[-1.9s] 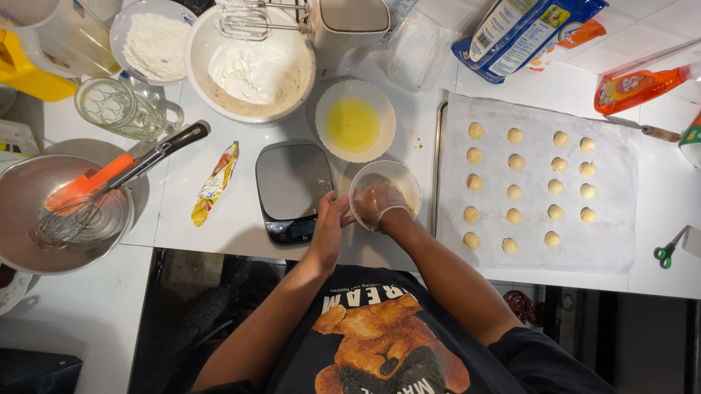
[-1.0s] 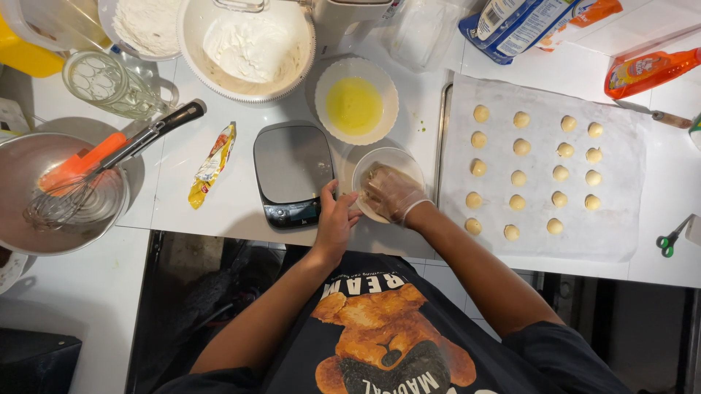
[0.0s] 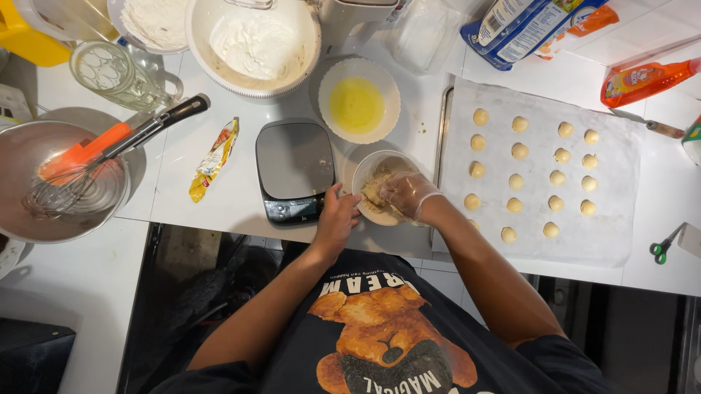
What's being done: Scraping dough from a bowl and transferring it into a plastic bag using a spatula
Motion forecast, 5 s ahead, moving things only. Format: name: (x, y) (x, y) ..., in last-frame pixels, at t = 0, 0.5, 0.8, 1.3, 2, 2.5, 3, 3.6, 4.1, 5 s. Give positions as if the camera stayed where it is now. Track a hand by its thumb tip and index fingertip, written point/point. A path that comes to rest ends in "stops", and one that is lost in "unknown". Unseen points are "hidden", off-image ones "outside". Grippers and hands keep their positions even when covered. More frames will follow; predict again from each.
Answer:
left hand: (359, 194)/(340, 184) (357, 196)/(340, 186) (356, 197)/(340, 184) (355, 196)/(338, 185) (359, 196)/(340, 181) (355, 195)/(338, 182) (354, 197)/(339, 183) (344, 195)/(331, 184) stops
right hand: (382, 192)/(389, 194) (358, 168)/(372, 169) (372, 154)/(375, 166) (358, 196)/(365, 175) (359, 180)/(374, 172) (373, 180)/(378, 177) (367, 198)/(368, 182) (388, 198)/(390, 184) (379, 179)/(384, 179) (367, 202)/(368, 182)

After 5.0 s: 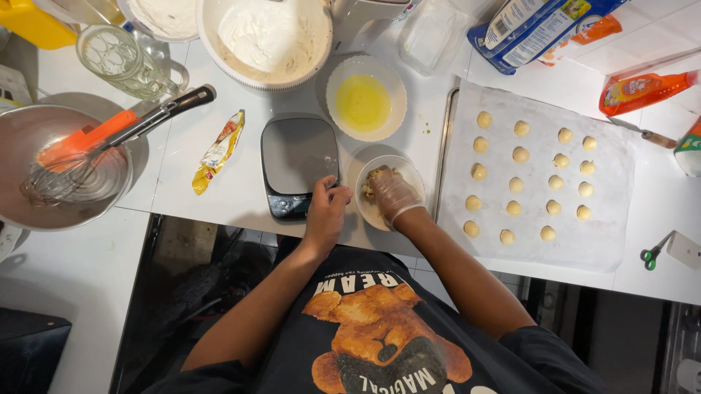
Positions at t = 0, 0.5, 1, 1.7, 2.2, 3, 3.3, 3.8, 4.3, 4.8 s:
right hand: (369, 199)/(371, 179) (391, 204)/(390, 184) (380, 203)/(382, 202) (380, 209)/(370, 181) (382, 192)/(382, 182) (386, 190)/(381, 177) (388, 213)/(371, 186) (374, 198)/(381, 195) (379, 216)/(384, 209) (391, 211)/(385, 194)

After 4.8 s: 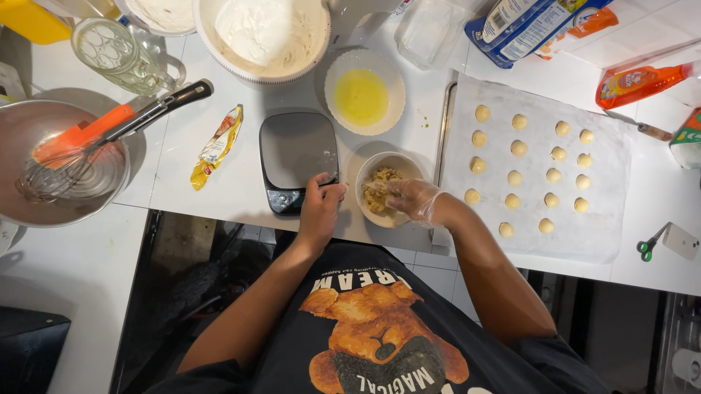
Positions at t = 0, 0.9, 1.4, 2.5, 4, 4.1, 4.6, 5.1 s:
orange silicone spatula: (87, 134) (87, 134) (87, 134) (87, 134) (108, 119) (113, 123) (28, 127) (147, 155)
left hand: (343, 186)/(329, 176) (345, 186)/(330, 175) (345, 185)/(331, 176) (361, 191)/(350, 168) (117, 131)/(98, 93) (116, 131)/(104, 96) (25, 137)/(30, 113) unknown
right hand: (390, 206)/(383, 189) (386, 194)/(397, 176) (399, 203)/(391, 172) (364, 204)/(377, 164) (364, 195)/(372, 174) (370, 196)/(372, 170) (385, 204)/(381, 180) (377, 202)/(382, 167)

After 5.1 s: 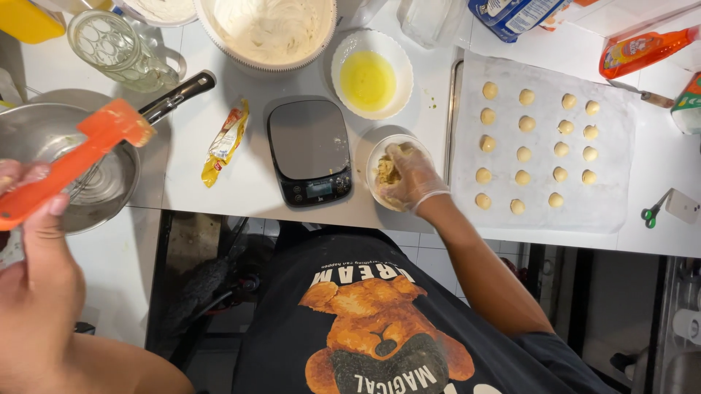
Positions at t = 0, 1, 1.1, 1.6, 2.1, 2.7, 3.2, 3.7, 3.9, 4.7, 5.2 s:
orange silicone spatula: (155, 157) (348, 189) (352, 199) (403, 194) (430, 202) (415, 201) (395, 190) (379, 183) (373, 179) (358, 170) (362, 173)
lump of yellowish dough: (389, 172) (398, 177) (399, 177) (395, 175) (395, 182) (399, 177) (400, 174) (395, 185) (395, 181) (383, 180) (385, 179)
right hand: (384, 189)/(387, 153) (412, 153)/(401, 155) (426, 144)/(402, 151) (460, 144)/(416, 144) (456, 151)/(418, 141) (455, 161)/(411, 147) (461, 169)/(437, 158) (461, 167)/(417, 162) (425, 173)/(411, 167) (380, 175)/(380, 177) (390, 189)/(396, 197)

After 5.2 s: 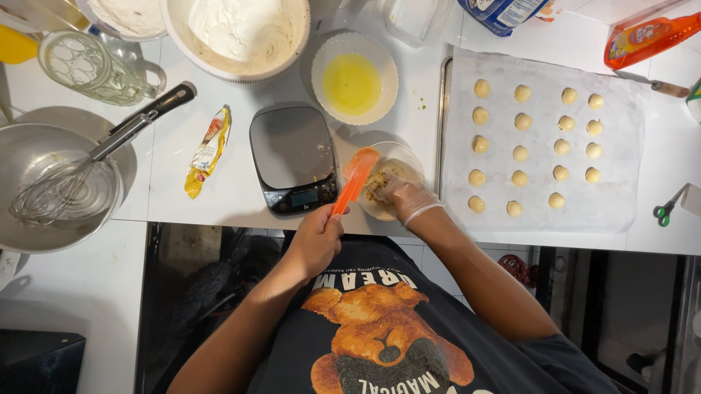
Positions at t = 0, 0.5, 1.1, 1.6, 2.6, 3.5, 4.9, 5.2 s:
right hand: (386, 195)/(393, 202) (403, 197)/(400, 188) (384, 187)/(387, 183) (372, 191)/(380, 170) (377, 196)/(382, 198) (374, 192)/(381, 187) (365, 189)/(373, 182) (384, 209)/(379, 183)

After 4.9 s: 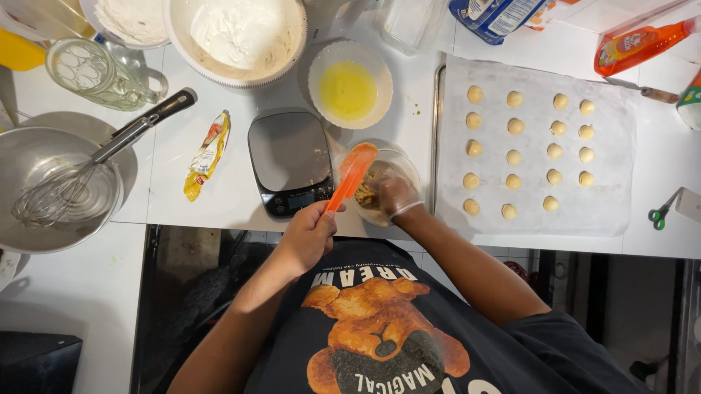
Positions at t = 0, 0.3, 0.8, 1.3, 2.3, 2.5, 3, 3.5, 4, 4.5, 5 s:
lump of yellowish dough: (371, 188) (374, 190) (374, 185) (371, 180) (372, 178) (379, 176) (372, 179) (373, 177) (376, 180) stops
right hand: (364, 191)/(371, 185) (382, 210)/(377, 185) (377, 183)/(379, 187) (360, 199)/(361, 174) (365, 175)/(374, 167) (379, 197)/(388, 177) (365, 182)/(382, 173) (360, 198)/(353, 169) (377, 190)/(377, 174) (379, 195)/(378, 178) (376, 212)/(368, 165)

